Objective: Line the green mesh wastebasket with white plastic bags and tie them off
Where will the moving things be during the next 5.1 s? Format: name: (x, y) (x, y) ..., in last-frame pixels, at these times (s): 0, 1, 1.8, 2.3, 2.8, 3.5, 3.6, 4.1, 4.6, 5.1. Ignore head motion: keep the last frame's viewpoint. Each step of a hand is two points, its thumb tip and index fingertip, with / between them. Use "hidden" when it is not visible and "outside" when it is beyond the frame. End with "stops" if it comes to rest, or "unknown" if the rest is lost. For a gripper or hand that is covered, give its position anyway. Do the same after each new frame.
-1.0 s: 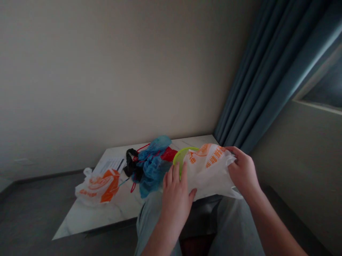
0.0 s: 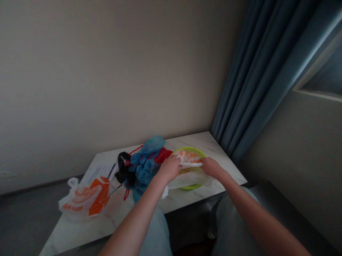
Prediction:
left hand: (180, 167)/(181, 165) (180, 151)/(180, 153) (177, 145)/(176, 150) unknown
right hand: (204, 165)/(199, 165) (200, 149)/(203, 153) (198, 147)/(200, 147) (199, 154)/(199, 153) (209, 150)/(209, 149) (217, 175)/(210, 162) (217, 179)/(208, 166) (213, 181)/(209, 178) (211, 183)/(209, 183) (217, 179)/(213, 178)

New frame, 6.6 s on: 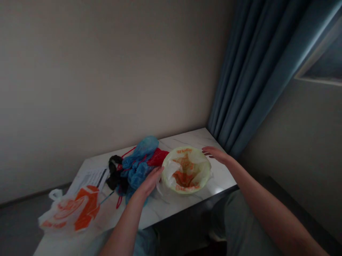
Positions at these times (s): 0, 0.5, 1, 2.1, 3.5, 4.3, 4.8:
white plastic bag with orange print: (186, 170) (186, 171) (183, 173) (183, 172) (180, 174) (180, 170) (179, 170)
green mesh wastebasket: (186, 171) (186, 172) (184, 173) (184, 173) (181, 175) (180, 172) (180, 172)
right hand: (205, 150)/(201, 151) (197, 151)/(195, 158) (195, 151)/(193, 158) (200, 158)/(197, 152) (196, 154)/(193, 157) (197, 156)/(193, 157) unknown

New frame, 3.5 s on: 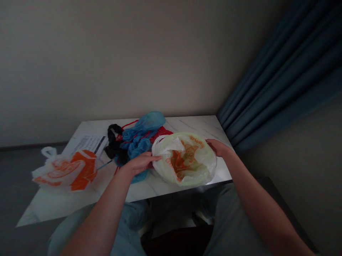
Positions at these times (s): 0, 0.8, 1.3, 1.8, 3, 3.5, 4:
white plastic bag with orange print: (184, 159) (185, 156) (184, 155) (184, 155) (184, 156) (183, 152) (184, 150)
green mesh wastebasket: (185, 161) (185, 157) (185, 157) (185, 157) (185, 157) (183, 153) (183, 151)
left hand: (163, 159)/(163, 158) (156, 148)/(156, 147) unknown

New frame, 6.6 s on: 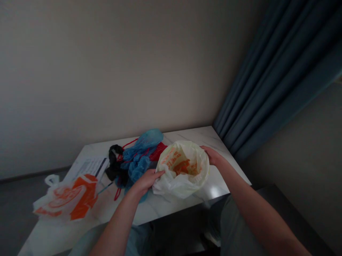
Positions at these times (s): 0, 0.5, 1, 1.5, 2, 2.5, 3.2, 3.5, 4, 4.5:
white plastic bag with orange print: (182, 169) (182, 163) (182, 162) (182, 163) (180, 162) (182, 159) (181, 161) (181, 158) stops
left hand: (167, 172)/(168, 175) (159, 164)/(158, 161) unknown
right hand: (198, 150)/(196, 150) (202, 145)/(202, 147) (211, 138)/(207, 135) (200, 147)/(208, 133) (205, 144)/(204, 142) (217, 138)/(215, 140) (205, 146)/(211, 132) (210, 153)/(208, 138) (210, 144)/(218, 137) (211, 149)/(214, 134)

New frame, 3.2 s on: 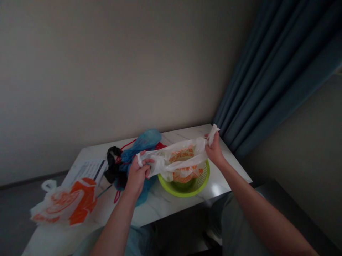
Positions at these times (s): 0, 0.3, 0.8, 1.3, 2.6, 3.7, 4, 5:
white plastic bag with orange print: (180, 161) (180, 158) (182, 158) (181, 158) (185, 176) (182, 176) stops
left hand: (152, 167)/(146, 152) (140, 163)/(138, 157) (140, 159)/(136, 154) (136, 158)/(129, 152) (181, 165)/(179, 158) (178, 161)/(176, 154) (178, 160)/(179, 159) (173, 158)/(173, 159)
right hand: (204, 145)/(210, 130) (209, 152)/(207, 136) (209, 143)/(217, 135) (211, 147)/(212, 133) (184, 153)/(185, 156) (179, 160)/(182, 165) (179, 160)/(180, 163) (183, 163)/(183, 165)

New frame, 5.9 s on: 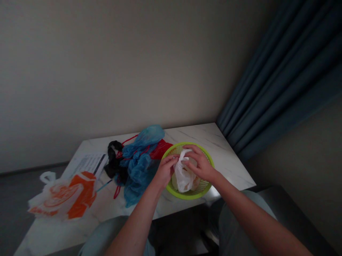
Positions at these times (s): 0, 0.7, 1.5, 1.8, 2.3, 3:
white plastic bag with orange print: (184, 174) (185, 165) (185, 164) (185, 163) (184, 162) (187, 165)
left hand: (180, 160)/(180, 157) (166, 151)/(167, 150) (165, 151)/(163, 149) (169, 150)/(164, 147) (171, 155)/(171, 154) (179, 163)/(184, 158)
right hand: (186, 162)/(182, 160) (203, 150)/(202, 157) (205, 150)/(204, 151) (200, 152)/(201, 151) (194, 152)/(194, 159) (189, 155)/(185, 150)

